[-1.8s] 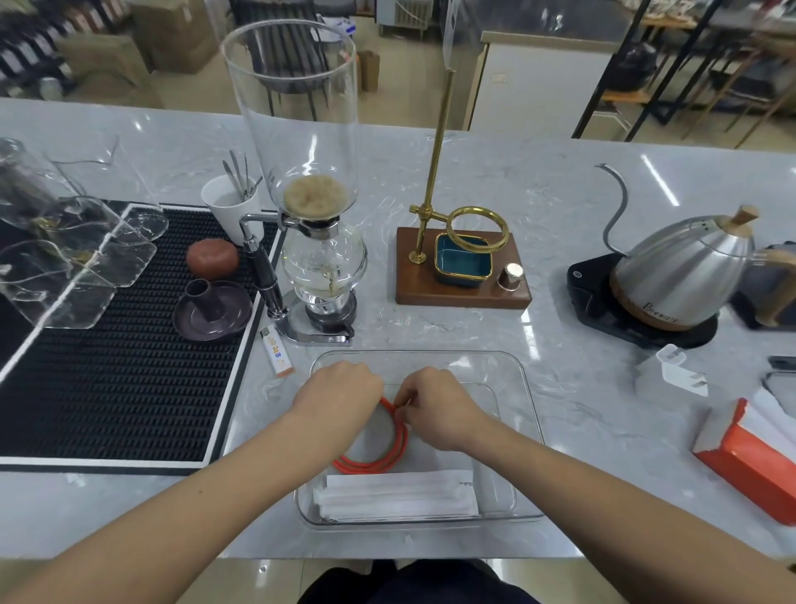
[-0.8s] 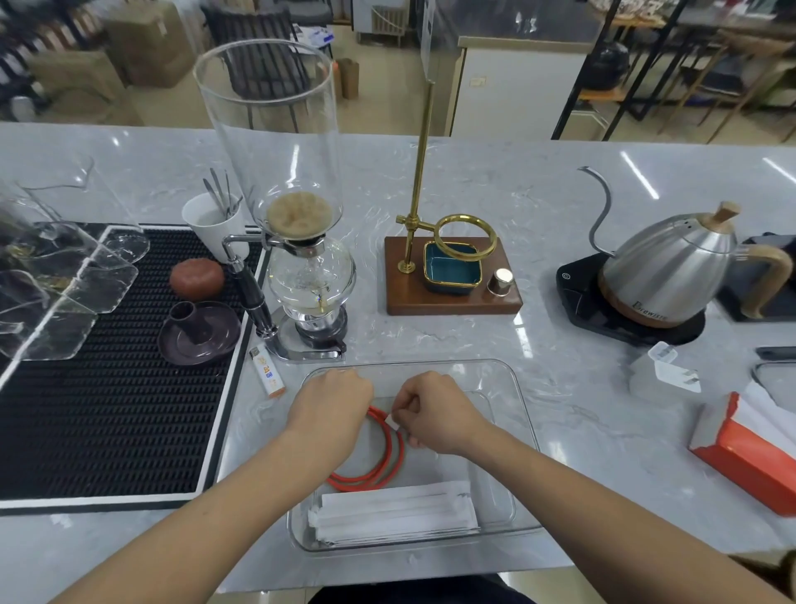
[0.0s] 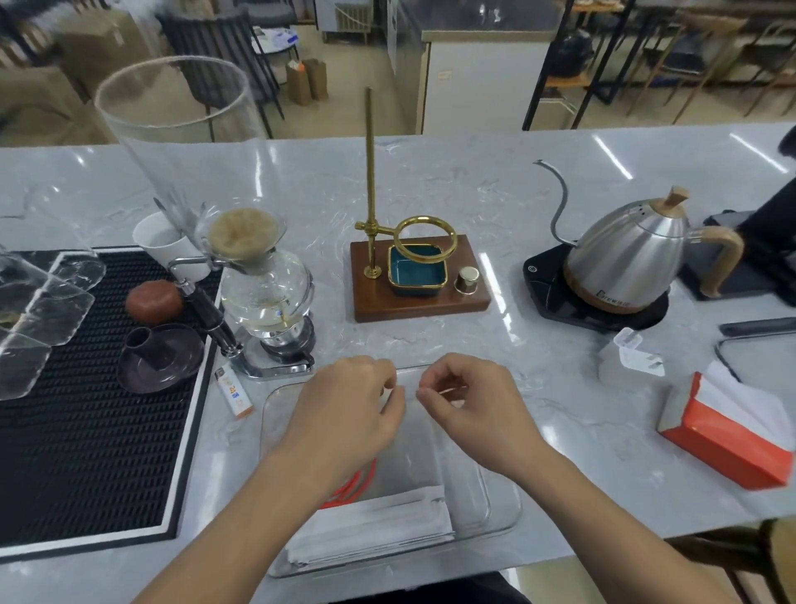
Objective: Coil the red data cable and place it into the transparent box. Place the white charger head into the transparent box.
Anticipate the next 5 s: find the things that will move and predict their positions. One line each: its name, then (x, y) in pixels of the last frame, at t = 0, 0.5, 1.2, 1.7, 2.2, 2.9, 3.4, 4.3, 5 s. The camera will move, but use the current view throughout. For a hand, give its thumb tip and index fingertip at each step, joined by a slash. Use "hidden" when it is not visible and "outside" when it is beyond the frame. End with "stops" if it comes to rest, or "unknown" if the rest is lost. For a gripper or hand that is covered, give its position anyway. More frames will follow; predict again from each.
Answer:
large white charger head: (632, 367) (632, 367) (632, 367) (638, 367) (644, 373) (637, 353) (574, 356) (455, 450) (459, 478)
left hand: (402, 385)/(392, 390) (564, 394)/(534, 357) (651, 393)/(628, 352) (635, 380)/(639, 353) (658, 390)/(646, 365) (645, 372)/(635, 347) (592, 376)/(570, 347) (453, 473)/(454, 433) (466, 501)/(452, 465)
right hand: (420, 392)/(422, 393) (572, 404)/(576, 357) (693, 399)/(687, 358) (663, 381)/(652, 361) (656, 387)/(659, 371) (643, 369)/(645, 342) (575, 371)/(573, 340) (459, 455)/(442, 420) (460, 476)/(456, 455)

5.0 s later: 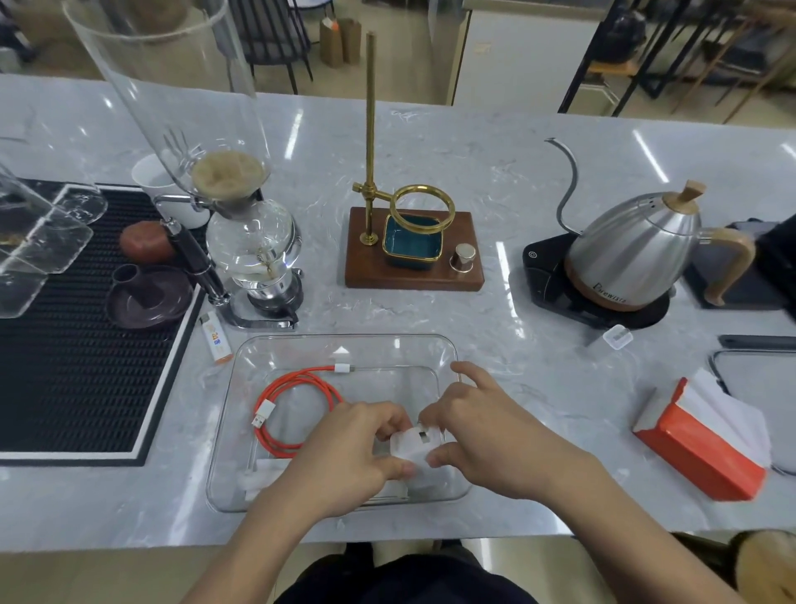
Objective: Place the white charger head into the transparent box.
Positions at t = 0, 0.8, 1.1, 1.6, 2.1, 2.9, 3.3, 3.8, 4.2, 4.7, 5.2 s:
large white charger head: (417, 446) (425, 461) (427, 474) stops
small white charger head: (616, 339) (616, 339) (616, 339) (616, 339) (616, 339) (616, 339) (616, 339) (617, 342) (621, 343) (626, 356) (629, 374)
left hand: (420, 469)/(413, 433) (425, 485)/(422, 449) (424, 479)/(420, 461) (423, 480)/(420, 463) (470, 433)/(465, 411) (623, 384)/(602, 348) (624, 384)/(616, 350) (607, 363)/(617, 344) (610, 358)/(617, 349) (615, 371)/(627, 364) (611, 389)/(629, 377)
right hand: (418, 444)/(418, 424) (422, 434)/(427, 437) (424, 460)/(427, 447) (422, 469)/(425, 451) (473, 424)/(463, 386) (637, 401)/(632, 349) (637, 375)/(628, 334) (626, 351)/(608, 328) (625, 350)/(610, 331) (621, 364)/(623, 346) (623, 384)/(626, 367)

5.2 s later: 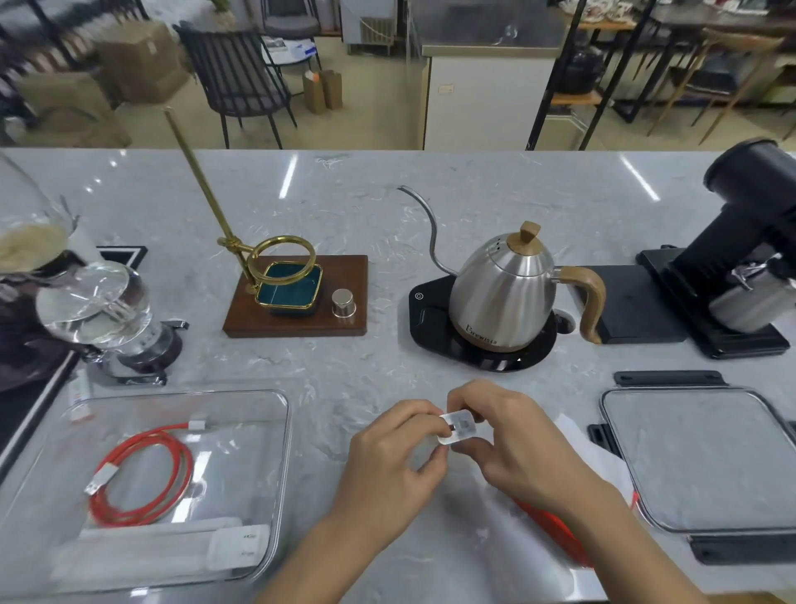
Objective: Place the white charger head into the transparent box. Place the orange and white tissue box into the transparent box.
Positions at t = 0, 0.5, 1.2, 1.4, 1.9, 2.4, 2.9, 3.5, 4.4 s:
small white charger head: (456, 427) (418, 428) (253, 437) (214, 435) (204, 458) (237, 485) (249, 502) (246, 512) hidden
left hand: (440, 445)/(447, 432) (402, 447)/(406, 431) (235, 454)/(239, 430) (193, 454)/(194, 413) (200, 471)/(200, 442) (227, 505)/(231, 480) (230, 515)/(244, 497) (230, 511)/(235, 517) (286, 444)/(291, 402)
right hand: (451, 439)/(450, 421) (414, 448)/(412, 420) (252, 459)/(252, 423) (227, 456)/(216, 416) (211, 464)/(195, 445) (239, 486)/(232, 470) (250, 499)/(240, 486) (236, 502)/(225, 497) (308, 446)/(337, 383)

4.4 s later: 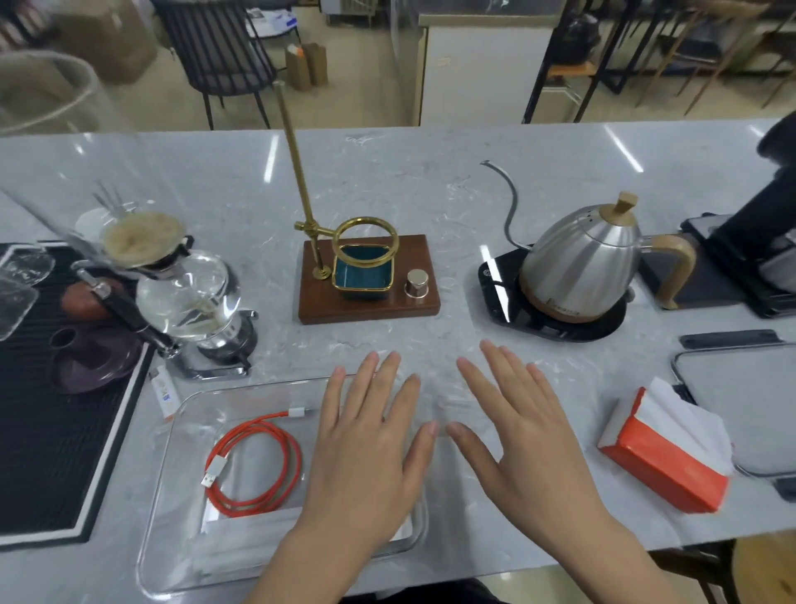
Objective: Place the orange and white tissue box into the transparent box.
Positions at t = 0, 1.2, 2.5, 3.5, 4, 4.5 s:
orange and white tissue box: (667, 445) (662, 441) (621, 411) (356, 403) (326, 419) (314, 427)
left hand: (427, 422)/(411, 383) (688, 466)/(663, 385) (643, 464)/(607, 351) (375, 467)/(325, 353) (353, 491)/(302, 358) (323, 485)/(294, 366)
right hand: (450, 422)/(463, 361) (692, 478)/(757, 418) (621, 462)/(664, 360) (367, 469)/(382, 325) (349, 479)/(368, 338) (347, 480)/(356, 345)

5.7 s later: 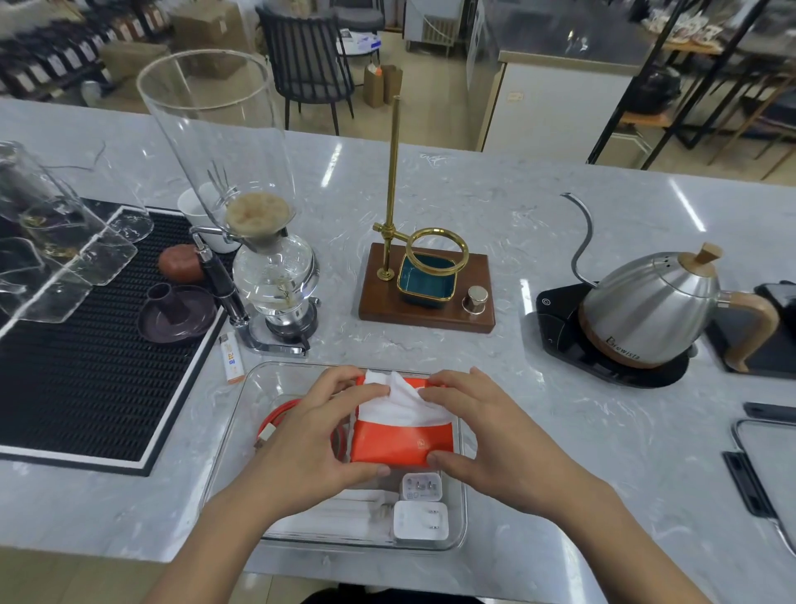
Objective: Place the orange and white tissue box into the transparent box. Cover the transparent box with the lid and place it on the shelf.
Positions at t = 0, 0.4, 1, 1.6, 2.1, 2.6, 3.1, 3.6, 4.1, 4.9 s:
orange and white tissue box: (403, 420) (402, 426) (397, 432) (396, 435) (390, 420) stops
transparent lid with black latches: (766, 473) (766, 473) (766, 473) (766, 473) (766, 473) (766, 473) (766, 473) (766, 473) (766, 473) (742, 487)
left hand: (390, 476)/(390, 388) (390, 480)/(392, 394) (391, 491)/(392, 400) (383, 444)/(386, 423) (408, 420)/(410, 370) (491, 454)/(496, 380) (655, 493)/(646, 412) outside/(777, 454) outside outside
right hand: (427, 455)/(415, 391) (428, 445)/(410, 414) (419, 438)/(398, 419) (418, 438)/(396, 423) (435, 418)/(447, 363) (510, 463)/(557, 401) (685, 518)/(738, 462) outside outside outside

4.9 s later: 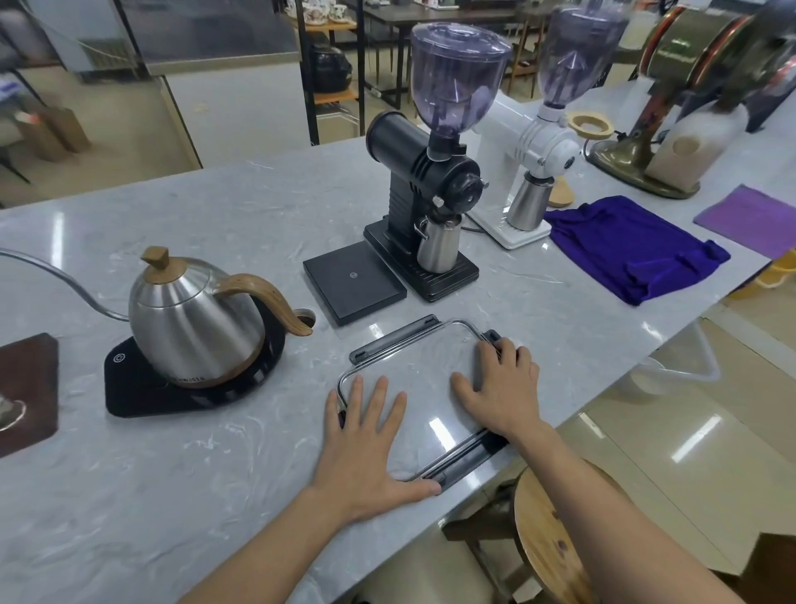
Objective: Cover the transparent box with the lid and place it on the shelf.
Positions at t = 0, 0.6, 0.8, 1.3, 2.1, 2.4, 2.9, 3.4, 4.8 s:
transparent lid with black latches: (423, 401) (421, 413) (421, 414) (423, 415) (426, 414) (423, 400) (376, 374) (244, 356) outside
left hand: (438, 483)/(401, 388) (430, 500)/(398, 399) (431, 503)/(400, 402) (430, 506)/(401, 405) (378, 418)/(355, 370) (341, 391)/(348, 378) (239, 363)/(289, 378) (10, 393)/(132, 396) unknown
right hand: (458, 372)/(478, 355) (490, 354)/(502, 343) (501, 349)/(498, 367) (502, 340)/(503, 369) (517, 335)/(510, 367) (522, 320)/(516, 356) (498, 281)/(482, 323) (425, 230)/(406, 299) outside

